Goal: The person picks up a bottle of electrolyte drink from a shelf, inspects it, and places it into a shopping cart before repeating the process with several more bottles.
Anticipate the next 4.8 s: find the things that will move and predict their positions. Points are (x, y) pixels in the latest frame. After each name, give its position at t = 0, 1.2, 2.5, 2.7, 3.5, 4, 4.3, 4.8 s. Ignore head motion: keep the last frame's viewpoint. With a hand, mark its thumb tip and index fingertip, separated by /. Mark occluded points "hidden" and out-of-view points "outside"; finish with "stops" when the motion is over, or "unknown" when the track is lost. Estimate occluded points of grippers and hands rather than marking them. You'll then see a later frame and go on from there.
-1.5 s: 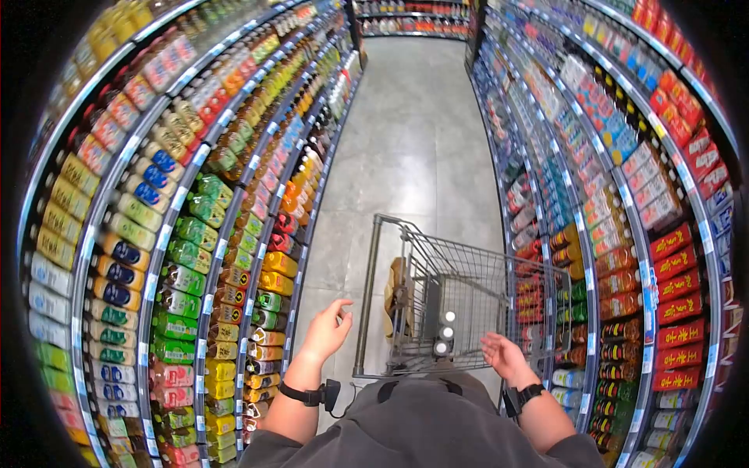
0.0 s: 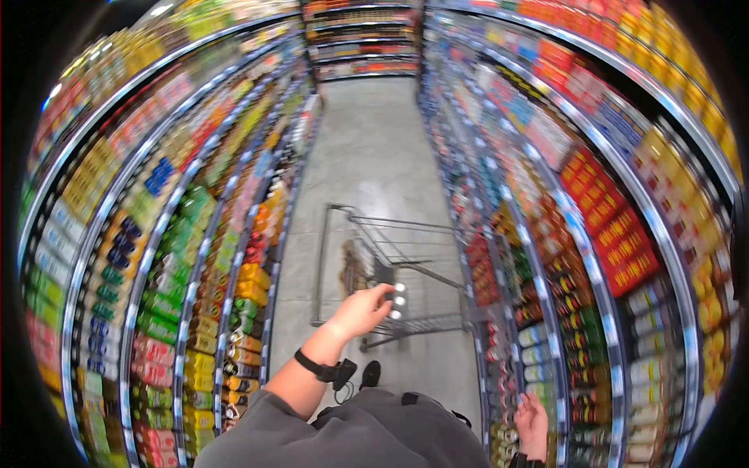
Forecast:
clear electrolyte drink bottle with green label: hidden (665, 367) (654, 384) (628, 410) (530, 388) (397, 309) (365, 288) (377, 272)
left hand: (390, 305)/(391, 292) (658, 347)/(668, 341) (645, 397)/(665, 379) (624, 420)/(641, 402) (550, 376)/(548, 354) (390, 272)/(387, 261) (362, 253)/(359, 244) (362, 243)/(363, 238)
right hand: (535, 401)/(532, 394) (639, 422)/(652, 404) (632, 425)/(655, 400) (602, 434)/(624, 408) (508, 431)/(510, 399) (416, 357)/(414, 336) (382, 336)/(378, 320) (400, 299)/(396, 296)

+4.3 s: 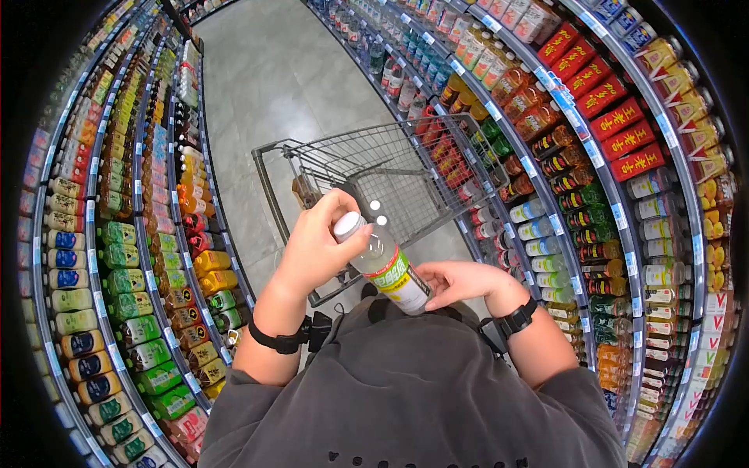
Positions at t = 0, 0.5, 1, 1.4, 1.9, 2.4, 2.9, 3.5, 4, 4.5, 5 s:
clear electrolyte drink bottle with green label: (385, 267) (374, 226) (369, 164) (371, 176) (372, 188) (371, 192) stops
left hand: (370, 230)/(357, 217) (344, 200)/(340, 190) (366, 169)/(356, 164) (369, 177)/(358, 176) (372, 188)/(362, 190) (370, 193)/(356, 194) (343, 172)/(339, 168) (287, 209)/(288, 199) (375, 196)/(379, 183) (522, 241)/(528, 231) (597, 292)/(601, 284)
right hand: (426, 311)/(405, 287) (416, 246)/(402, 239) (390, 191)/(384, 188) (376, 190)/(373, 186) (374, 195)/(373, 198) (390, 193)/(385, 195) (419, 183)/(414, 187) (465, 231)/(458, 225) (518, 291)/(513, 282) (554, 362)/(552, 353) (576, 392)/(575, 385)

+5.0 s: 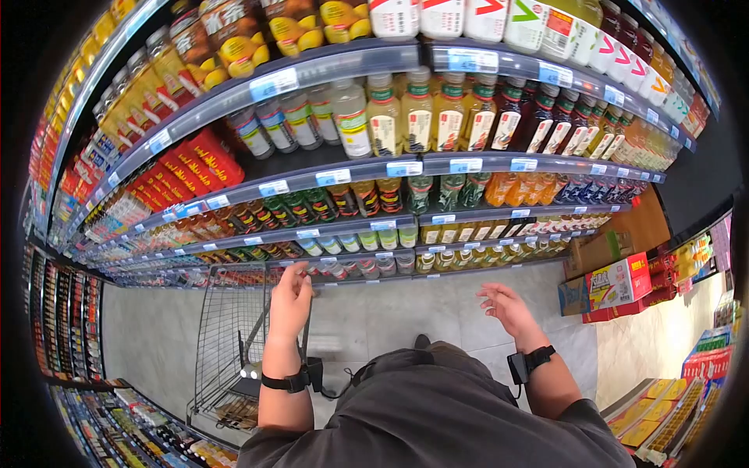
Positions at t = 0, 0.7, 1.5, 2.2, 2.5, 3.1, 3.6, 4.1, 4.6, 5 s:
clear electrolyte drink bottle with green label: (351, 119) (351, 119) (351, 119) (338, 133) (337, 155) (397, 300) (311, 344) (217, 411) (202, 430) (203, 413)
left hand: (308, 278)/(306, 264) (316, 208)/(315, 192) (339, 122)/(335, 116) (350, 146)/(333, 109) (350, 174)/(327, 135) (416, 321)/(393, 272) (310, 369)/(280, 333) (192, 420)/(195, 419) (185, 438)/(186, 436) (190, 425)/(190, 424)
right hand: (490, 293)/(483, 287) (447, 229)/(436, 212) (367, 152)/(355, 108) (375, 179)/(352, 148) (398, 215)/(375, 170) (421, 336)/(399, 293) (355, 373)/(336, 345) (242, 408)/(242, 397) (207, 414)/(216, 412) (205, 389)/(213, 393)

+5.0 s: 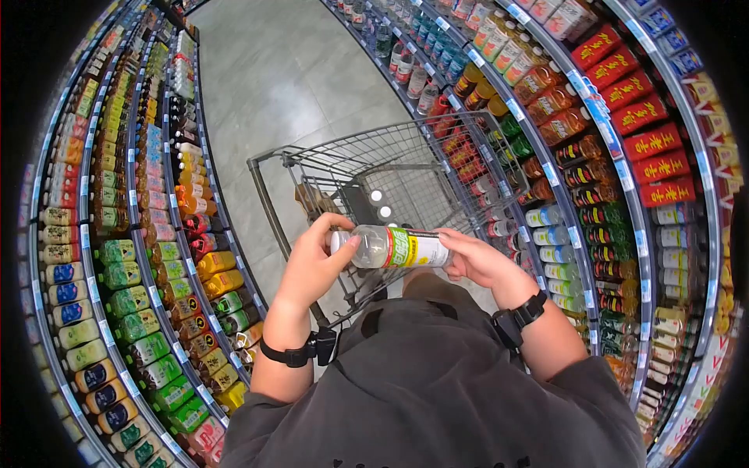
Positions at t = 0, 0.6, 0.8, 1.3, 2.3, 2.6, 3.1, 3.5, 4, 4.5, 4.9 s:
clear electrolyte drink bottle with green label: (392, 247) (378, 180) (372, 164) (373, 177) (368, 182) stops
left hand: (359, 242)/(352, 233) (372, 170)/(361, 164) (370, 164)/(360, 160) (372, 176)/(359, 175) (360, 172)/(354, 168) (304, 213)/(301, 203) (302, 238)/(305, 225) (401, 238)/(408, 225) (517, 277)/(526, 267) (589, 344)/(594, 335) (603, 353)/(607, 345)
right hand: (442, 235)/(424, 236) (392, 182)/(391, 181) (382, 182)/(379, 175) (376, 187)/(374, 183) (418, 192)/(411, 194) (444, 205)/(433, 204) (495, 283)/(487, 275) (527, 346)/(522, 336) (539, 391)/(538, 381) (552, 423)/(553, 416) (571, 423)/(572, 416)

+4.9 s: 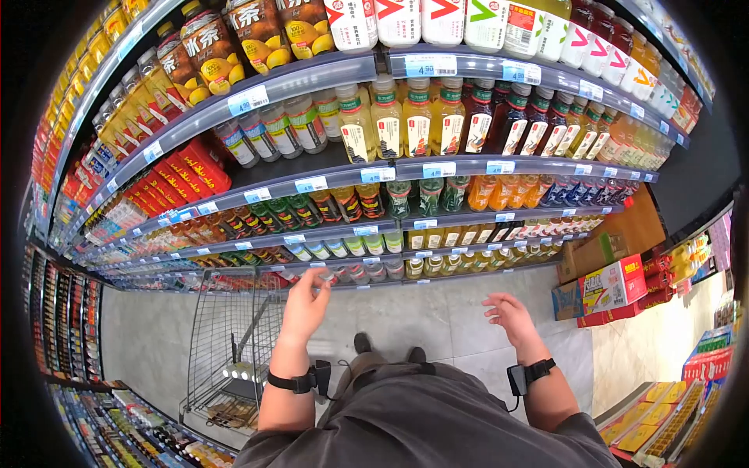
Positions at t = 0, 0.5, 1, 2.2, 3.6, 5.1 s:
left hand: (328, 287)/(326, 275) (326, 174)/(320, 156) (352, 142)/(344, 114) (350, 151)/(326, 126) (211, 365)/(195, 351) (225, 401)/(226, 400)
right hand: (498, 303)/(490, 297) (439, 222)/(428, 206) (371, 146)/(372, 107) (490, 216)/(486, 186) (373, 304)/(362, 293) (210, 365)/(213, 366)

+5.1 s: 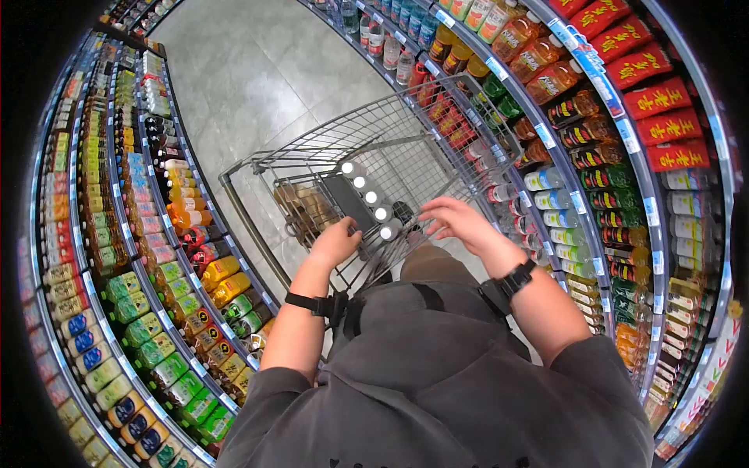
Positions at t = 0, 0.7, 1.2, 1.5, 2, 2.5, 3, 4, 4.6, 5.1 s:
clear electrolyte drink bottle with blue label: (389, 230) (393, 224) (394, 223) (390, 231) (367, 226) (370, 279) (493, 355) (652, 320) (681, 283) (691, 231)
left hand: (360, 234)/(353, 228) (392, 231)/(379, 229) (395, 230)/(385, 232) (389, 233)/(378, 239) (341, 246)/(343, 227) (312, 250)/(323, 240) (516, 309)/(514, 299) (645, 343)/(652, 315) (673, 288)/(695, 269) (683, 232)/(701, 216)
right hand: (433, 209)/(423, 206) (385, 228)/(383, 233) (386, 232)/(384, 229) (399, 234)/(396, 225) (389, 194)/(386, 205) (426, 288)/(402, 288) (500, 371)/(482, 360) (641, 345)/(646, 318) (673, 286)/(689, 267) (686, 234)/(697, 221)

